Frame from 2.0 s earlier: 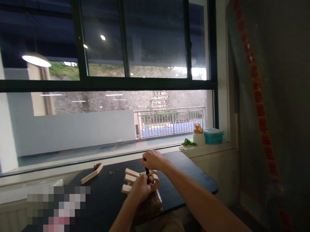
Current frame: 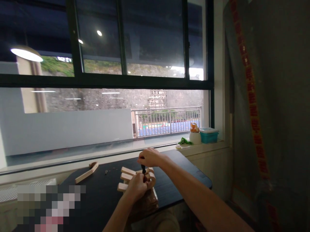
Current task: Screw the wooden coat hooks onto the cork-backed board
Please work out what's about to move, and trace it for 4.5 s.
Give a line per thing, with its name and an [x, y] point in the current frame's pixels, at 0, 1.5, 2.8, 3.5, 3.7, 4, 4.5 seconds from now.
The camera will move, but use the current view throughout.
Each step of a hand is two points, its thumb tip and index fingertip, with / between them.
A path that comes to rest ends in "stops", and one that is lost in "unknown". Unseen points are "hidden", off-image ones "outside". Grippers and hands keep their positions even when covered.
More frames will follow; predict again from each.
left hand: [145, 183]/[146, 184] [145, 182]/[146, 181] [146, 187]/[141, 193] [145, 188]/[141, 191] [144, 187]/[142, 190] [126, 181]/[121, 171] [130, 191]/[127, 184]

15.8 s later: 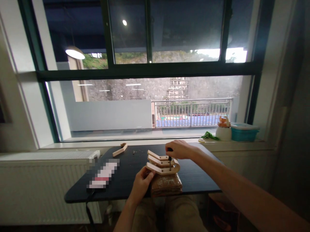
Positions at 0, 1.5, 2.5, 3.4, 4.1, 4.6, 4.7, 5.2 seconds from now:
right hand: [168, 153]/[168, 153] [169, 150]/[170, 151] [170, 150]/[169, 153] [170, 149]/[168, 151] [170, 149]/[168, 151] [171, 147]/[173, 149] [171, 148]/[174, 150] [166, 150]/[167, 152]

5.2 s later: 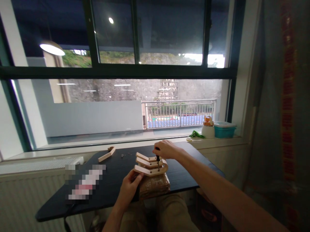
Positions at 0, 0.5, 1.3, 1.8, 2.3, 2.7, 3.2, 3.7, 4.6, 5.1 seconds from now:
left hand: [143, 174]/[144, 170] [144, 174]/[144, 170] [144, 173]/[144, 170] [144, 174]/[144, 171] [144, 174]/[144, 171] [144, 174]/[144, 170] [144, 174]/[145, 170] [144, 173]/[145, 171] [147, 177]/[145, 169] [149, 189]/[145, 165]

